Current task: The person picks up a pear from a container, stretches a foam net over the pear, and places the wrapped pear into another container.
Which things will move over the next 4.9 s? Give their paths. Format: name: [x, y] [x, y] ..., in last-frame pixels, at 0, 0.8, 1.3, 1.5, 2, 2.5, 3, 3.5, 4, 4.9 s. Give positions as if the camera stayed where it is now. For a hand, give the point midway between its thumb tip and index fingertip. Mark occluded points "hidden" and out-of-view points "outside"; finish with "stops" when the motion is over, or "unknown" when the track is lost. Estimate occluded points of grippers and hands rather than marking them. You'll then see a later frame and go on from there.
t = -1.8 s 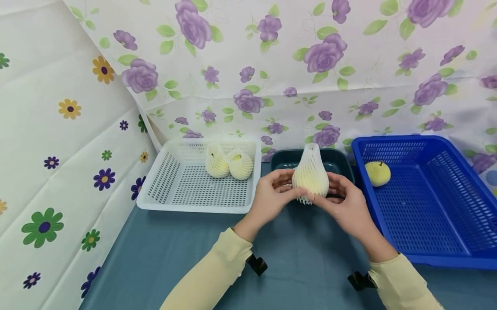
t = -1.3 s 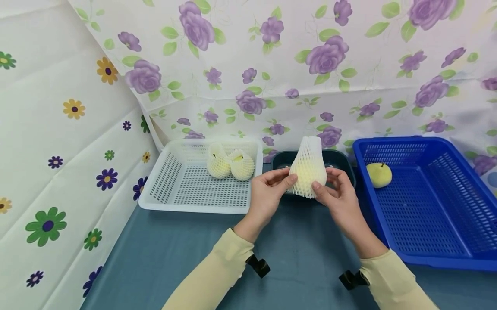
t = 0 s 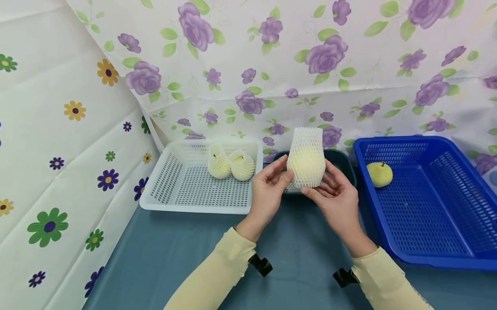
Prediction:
yellow pear in white foam net: [306, 162] [302, 160] [310, 165] [311, 167] [312, 167] [302, 169] [307, 170] [303, 173] [290, 175] [271, 171]
left hand: [286, 164] [283, 164] [286, 165] [288, 167] [295, 166] [288, 162] [290, 164] [294, 171] [291, 176] [271, 170]
right hand: [311, 173] [308, 176] [312, 168] [308, 171] [309, 171] [306, 172] [305, 172] [301, 175] [289, 181] [276, 179]

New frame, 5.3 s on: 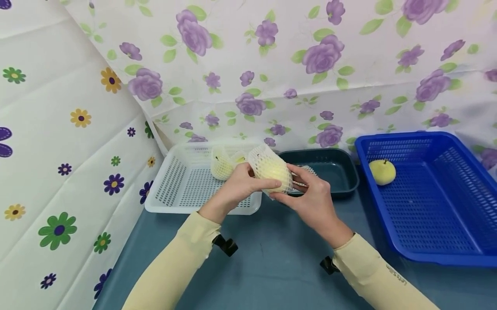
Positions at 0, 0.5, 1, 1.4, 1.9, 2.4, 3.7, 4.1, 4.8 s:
yellow pear in white foam net: [271, 170] [245, 168] [227, 172] [230, 175] [235, 179] [242, 180] [242, 185] stops
left hand: [271, 174] [247, 170] [231, 172] [232, 177] [237, 182] [244, 186] [240, 181] [237, 175] [243, 147]
right hand: [275, 180] [265, 186] [253, 197] [248, 206] [247, 207] [247, 208] [247, 206] [247, 207] [271, 174]

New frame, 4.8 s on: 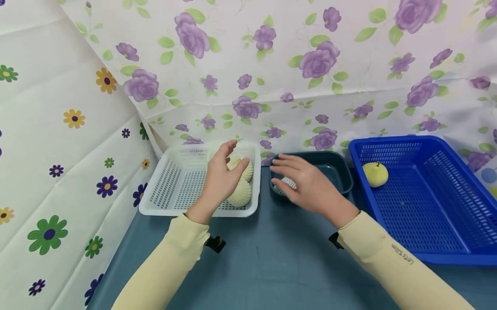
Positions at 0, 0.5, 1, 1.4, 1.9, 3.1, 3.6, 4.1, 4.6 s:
yellow pear: [376, 175] [376, 175] [376, 175] [376, 175] [376, 175] [373, 171] [374, 173] [382, 167] [371, 155]
left hand: [241, 149] [268, 158] [292, 160] [329, 169] [365, 189] [374, 199] unknown
right hand: [269, 176] [287, 173] [314, 150] [359, 136] [375, 157] [364, 171] [364, 174] [374, 168] [361, 156]

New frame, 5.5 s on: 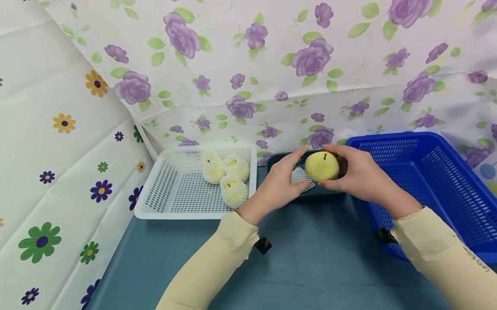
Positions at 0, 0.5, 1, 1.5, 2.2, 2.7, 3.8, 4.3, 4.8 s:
yellow pear: [322, 167] [309, 177] [307, 195] [305, 209] [303, 215] stops
white foam net sleeve: [301, 177] [301, 177] [301, 177] [301, 177] [301, 177] [301, 177] [301, 177] [292, 183] [290, 179]
left hand: [305, 165] [301, 176] [300, 194] [299, 209] [297, 215] [297, 216] [285, 193] [281, 188] [282, 186]
right hand: [315, 165] [306, 176] [302, 193] [299, 208] [297, 213] [298, 214] [298, 192] [286, 181] [283, 185]

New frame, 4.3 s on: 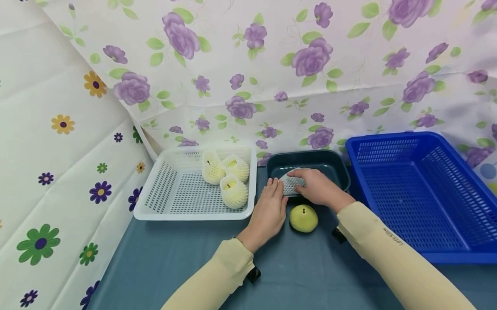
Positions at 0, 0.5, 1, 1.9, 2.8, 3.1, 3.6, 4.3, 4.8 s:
white foam net sleeve: [292, 183] [291, 181] [292, 186] [304, 184] [310, 199] [308, 202] [299, 198] [281, 216] [283, 210]
left hand: [281, 188] [282, 186] [282, 188] [282, 188] [300, 185] [297, 188] [284, 182] stops
right hand: [286, 181] [283, 185] [289, 186] [304, 178] [310, 189] [306, 194] [309, 187] [296, 192] [302, 188]

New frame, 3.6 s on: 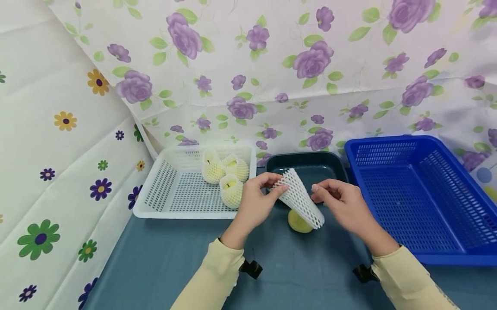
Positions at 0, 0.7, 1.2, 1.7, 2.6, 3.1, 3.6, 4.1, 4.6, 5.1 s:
yellow pear: [301, 220] [301, 220] [301, 220] [301, 220] [301, 220] [301, 220] [302, 220] [302, 219] [302, 218] [300, 208]
white foam net sleeve: [299, 198] [281, 214] [283, 209] [297, 199] [300, 211] [300, 210] [300, 209] [302, 206] [302, 207] [300, 195]
left hand: [284, 182] [286, 184] [287, 180] [292, 189] [291, 202] [286, 202] [291, 209] [298, 214] [298, 215] [295, 203]
right hand: [308, 187] [295, 192] [301, 188] [306, 181] [307, 205] [311, 201] [301, 213] [299, 217] [300, 217] [297, 206]

